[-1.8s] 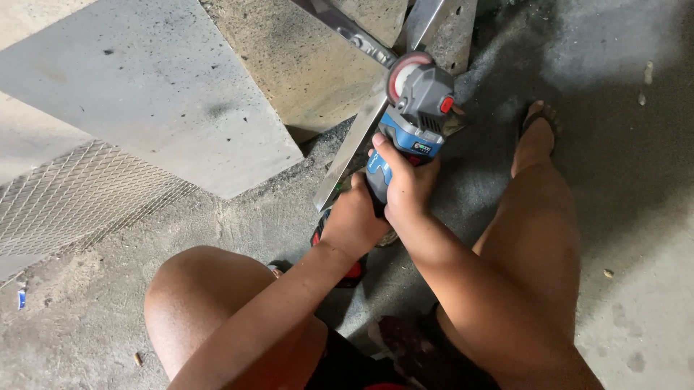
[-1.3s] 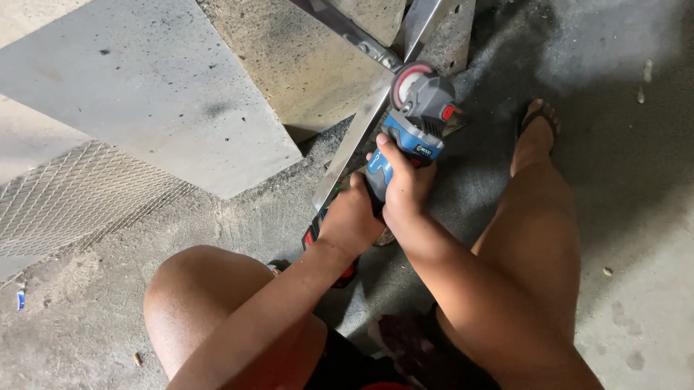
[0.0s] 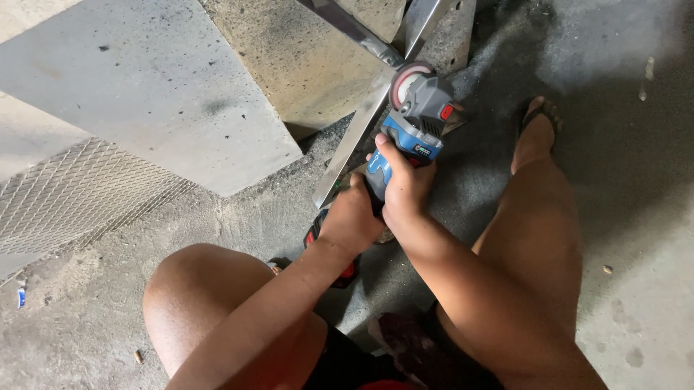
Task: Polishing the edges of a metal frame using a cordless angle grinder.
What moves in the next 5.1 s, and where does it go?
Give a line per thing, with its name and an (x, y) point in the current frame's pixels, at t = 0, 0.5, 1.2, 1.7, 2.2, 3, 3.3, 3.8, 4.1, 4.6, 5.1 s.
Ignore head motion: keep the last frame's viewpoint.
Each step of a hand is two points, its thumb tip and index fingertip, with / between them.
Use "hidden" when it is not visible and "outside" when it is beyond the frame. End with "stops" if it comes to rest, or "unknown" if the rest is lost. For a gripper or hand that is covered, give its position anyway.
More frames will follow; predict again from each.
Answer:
right hand: (380, 131)/(399, 130) (377, 131)/(400, 128) (380, 128)/(406, 125) (363, 129)/(397, 115) (364, 129)/(395, 119) (363, 131)/(395, 121) (368, 131)/(399, 125) (358, 132)/(397, 120) (366, 132)/(398, 129) (356, 136)/(392, 124) (355, 131)/(388, 119)

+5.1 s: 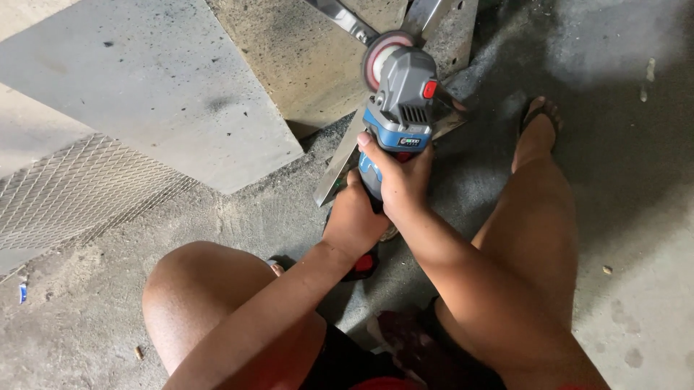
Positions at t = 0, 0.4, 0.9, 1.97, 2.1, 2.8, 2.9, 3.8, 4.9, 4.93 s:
right hand: (355, 129)/(389, 117) (361, 137)/(391, 126) (357, 136)/(389, 121) (378, 133)/(407, 130) (378, 134)/(407, 131) (382, 128)/(403, 127) (379, 127)/(404, 125) (370, 126)/(404, 116) (362, 129)/(391, 115) (362, 129)/(391, 116)

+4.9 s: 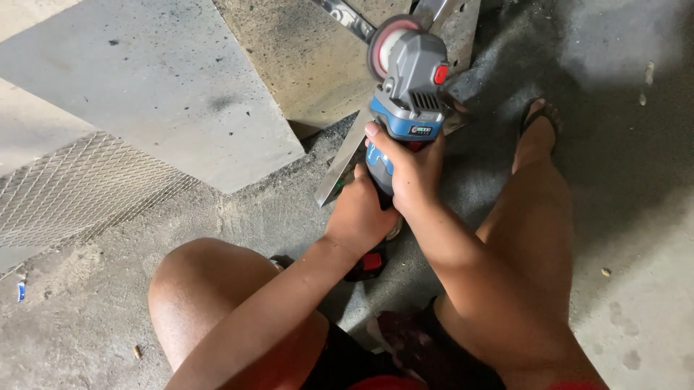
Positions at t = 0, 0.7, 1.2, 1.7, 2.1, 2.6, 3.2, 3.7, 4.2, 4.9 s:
blue and gray cordless angle grinder: (399, 125) (396, 125) (397, 127) (395, 130) (391, 130) (377, 124) (380, 124) (398, 131) (416, 132) (395, 131)
left hand: (393, 202)/(361, 166) (394, 204)/(360, 167) (392, 207)/(360, 168) (395, 208)/(364, 172) (394, 209)/(365, 176) (398, 193)/(358, 164) (399, 193)/(364, 169) (400, 210)/(369, 175) (405, 218)/(387, 184) (392, 221)/(367, 174)
right hand: (368, 125)/(396, 113) (367, 128)/(397, 114) (361, 125)/(398, 113) (358, 134)/(393, 116) (351, 136)/(388, 112) (331, 138)/(368, 101) (339, 138)/(371, 100) (364, 131)/(395, 116) (387, 116)/(424, 109) (383, 119)/(406, 116)

